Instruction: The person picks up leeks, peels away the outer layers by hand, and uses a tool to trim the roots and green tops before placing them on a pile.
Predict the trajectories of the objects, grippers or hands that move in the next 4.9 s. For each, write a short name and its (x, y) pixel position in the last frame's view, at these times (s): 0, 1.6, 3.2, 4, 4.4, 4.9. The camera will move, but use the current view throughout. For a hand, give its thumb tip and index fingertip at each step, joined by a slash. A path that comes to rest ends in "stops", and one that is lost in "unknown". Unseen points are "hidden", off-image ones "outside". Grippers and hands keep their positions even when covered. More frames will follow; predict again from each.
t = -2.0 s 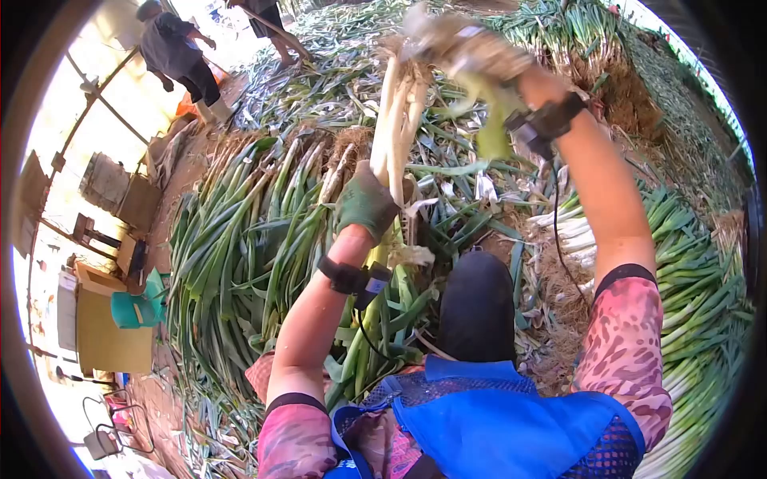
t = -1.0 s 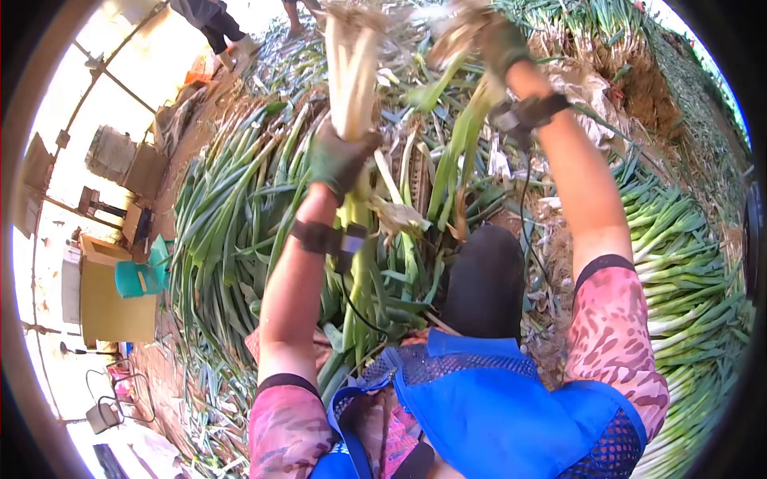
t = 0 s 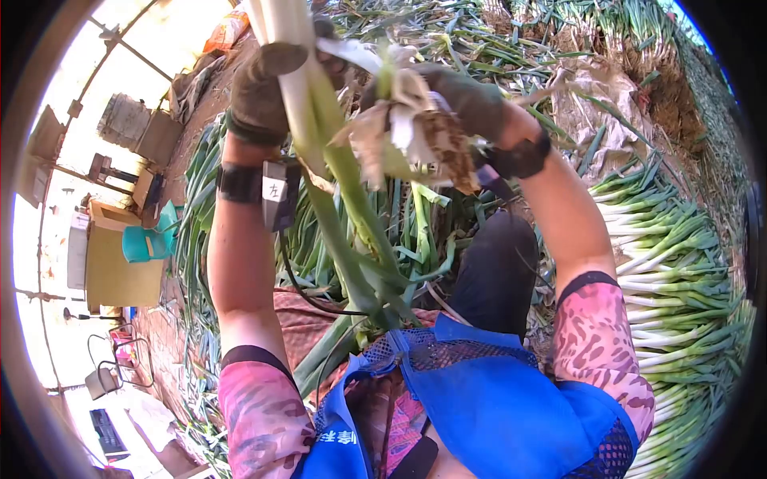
bunch of white-stemmed leeks: (318, 126) (103, 104) (546, 41) (658, 277) (639, 250) (639, 250)
pair of long leeks: (419, 216) (419, 216) (419, 216) (419, 216) (434, 199) (398, 182)
right hand: (409, 105)/(376, 91) (441, 247)/(430, 242) unknown

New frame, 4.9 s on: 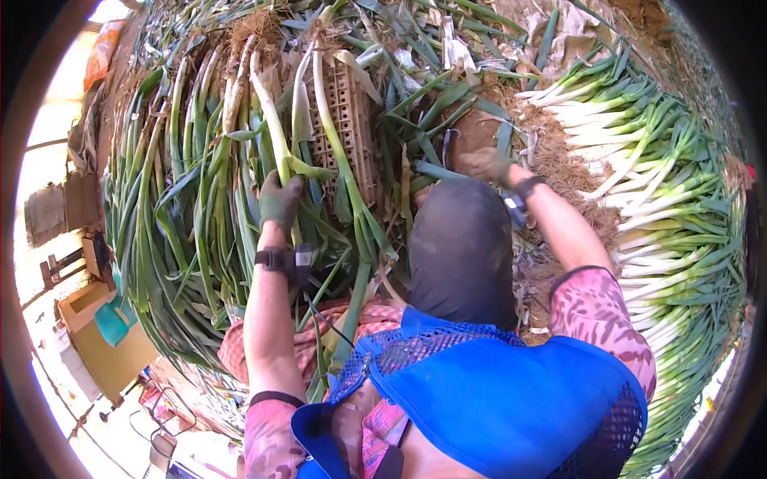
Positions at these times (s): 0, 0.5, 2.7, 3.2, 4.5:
pair of long leeks: (294, 186) (295, 176) (331, 168) (292, 212) (279, 277)
left hand: (301, 178)/(297, 172) (306, 178)/(303, 173) (351, 181)/(317, 167) (292, 217)/(300, 202) (310, 284)/(298, 262)
right hand: (473, 172)/(460, 156) (392, 128)/(409, 116) (499, 174)/(504, 174) (500, 167)/(493, 159) (281, 275)/(281, 223)

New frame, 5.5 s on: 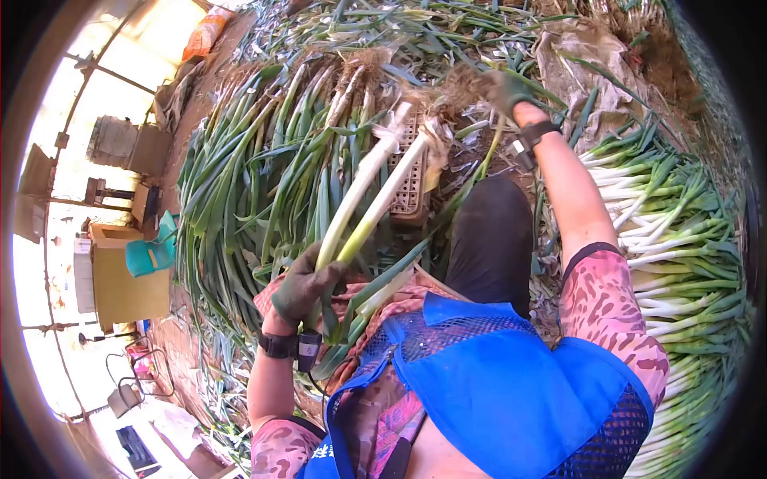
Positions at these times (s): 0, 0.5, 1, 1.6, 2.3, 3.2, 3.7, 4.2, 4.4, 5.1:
pair of long leeks: (342, 245) (355, 245) (349, 263) (353, 249) (341, 251) (348, 232) (229, 206) (305, 137) (352, 97) (691, 282)
left hand: (339, 268)/(344, 251) (358, 270)/(356, 244) (352, 286)/(353, 257) (353, 277)/(353, 246) (341, 279)/(341, 254) (333, 255)/(330, 234) (244, 222)/(240, 211) (304, 174)/(303, 146) (333, 138)/(325, 97) (339, 226)/(337, 214)
right hand: (488, 92)/(483, 82) (539, 76)/(532, 72) (430, 174)/(415, 178) (479, 113)/(468, 121) (542, 62)/(535, 69) (428, 140)/(412, 129) (474, 152)/(472, 147) (306, 56)/(279, 39) (382, 68)/(363, 55) (673, 261)/(678, 270)

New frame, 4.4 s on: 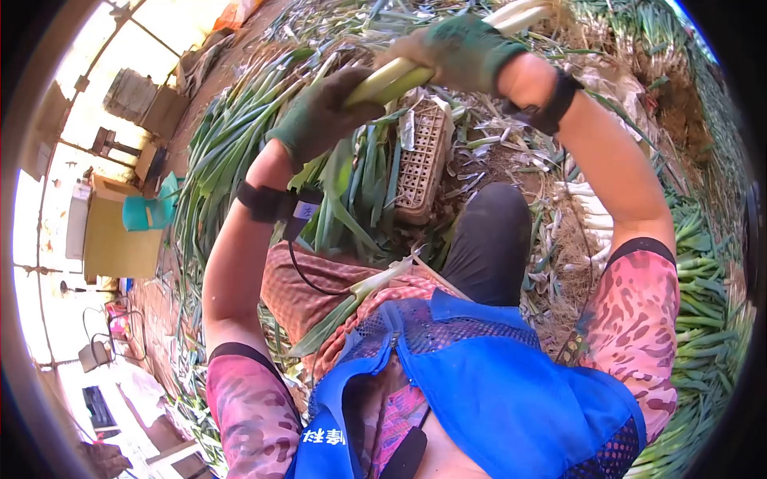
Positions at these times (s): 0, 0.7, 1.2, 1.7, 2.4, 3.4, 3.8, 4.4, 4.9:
pair of long leeks: (389, 81) (676, 307) (671, 302) (671, 302) hidden hidden hidden hidden hidden
metal air gun with hose: hidden hidden hidden (421, 213) (454, 223) (428, 200) (416, 176) (406, 189) (426, 168)
slender leek with roots: hidden hidden hidden hidden hidden (307, 154) (307, 154) (313, 153) (362, 155)
left hand: (371, 110)/(370, 73) (347, 206)/(346, 195) (425, 268)/(428, 278) (421, 200)/(425, 209) (466, 267)/(469, 237) (415, 246)/(426, 235) (415, 240)/(411, 227) (315, 173)/(309, 164) (359, 168)/(356, 159)
right hand: (424, 60)/(409, 46) (660, 292)/(664, 302) (634, 305)/(635, 312) (526, 215)/(532, 198) (446, 205)/(430, 201) (470, 215)/(449, 217) (400, 178)/(412, 176) (393, 196)/(408, 192) (411, 175)/(412, 174)

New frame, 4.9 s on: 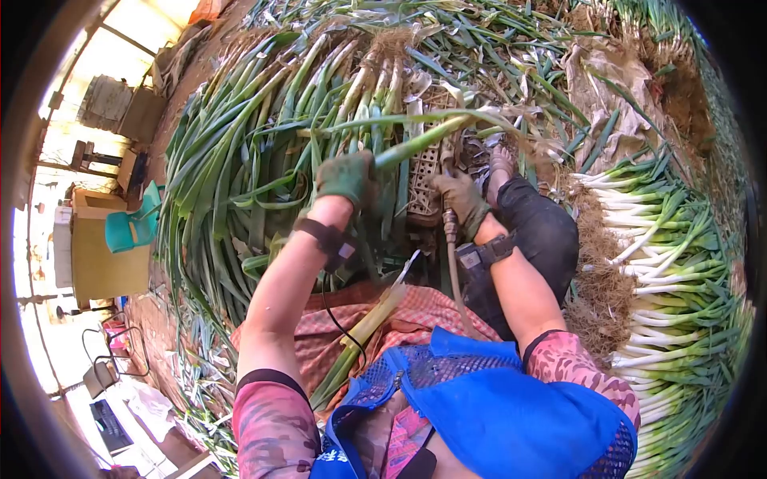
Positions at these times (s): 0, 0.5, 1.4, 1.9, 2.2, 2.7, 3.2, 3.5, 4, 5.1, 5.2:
metal air gun with hose: (448, 174) (448, 193) (432, 233) (426, 195) (431, 195) (425, 125) (434, 138) (426, 167) (426, 183) stops
slender leek with roots: (372, 162) (53, 170) (403, 212) (408, 211) (411, 206) (414, 210) (420, 213) stops
right hand: (431, 183)/(430, 180) (432, 202)/(428, 202) (428, 264)/(443, 248) (417, 214)/(438, 201) (426, 216)/(445, 203) (422, 146)/(437, 142) (433, 157)/(450, 146) (431, 188)/(442, 176) (421, 205)/(438, 199) (418, 198)/(444, 187) (418, 196)/(443, 185)

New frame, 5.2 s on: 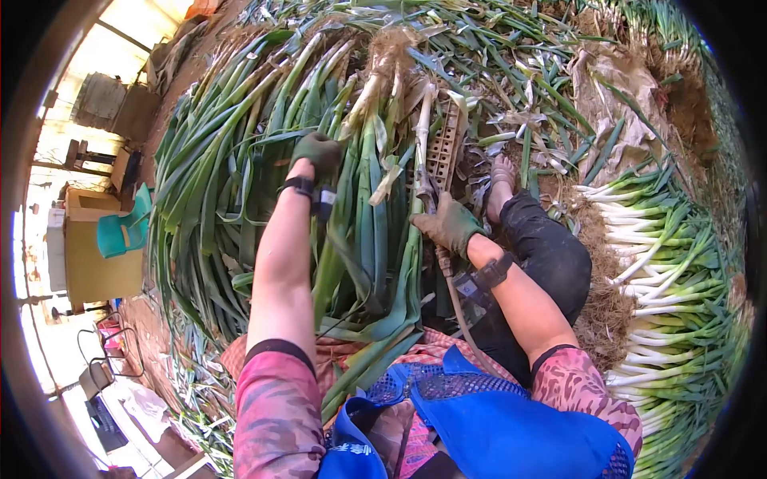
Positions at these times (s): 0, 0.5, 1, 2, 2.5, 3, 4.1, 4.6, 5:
metal air gun with hose: (428, 198) (426, 197) (436, 194) (434, 292) (439, 294) (436, 268) (443, 224) (443, 182) (426, 192)
thick leek with roots: (336, 153) (340, 139) (152, 123) (384, 250) (387, 255) (383, 241) (402, 242) (398, 244) (398, 215)
left hand: (342, 149)/(329, 143) (349, 133)/(335, 122) (154, 73)/(155, 68) (400, 258)/(390, 243) (405, 261)/(395, 251) (394, 254)/(382, 241) (409, 260)/(390, 248) (406, 257)/(387, 251) (380, 159)/(356, 145)
right hand: (416, 219)/(443, 205) (416, 224)/(442, 206) (425, 220)/(452, 201) (434, 327)/(445, 302) (438, 332)/(453, 307) (432, 299)/(447, 277) (437, 242)/(453, 239) (434, 205)/(450, 206) (419, 217)/(439, 207)

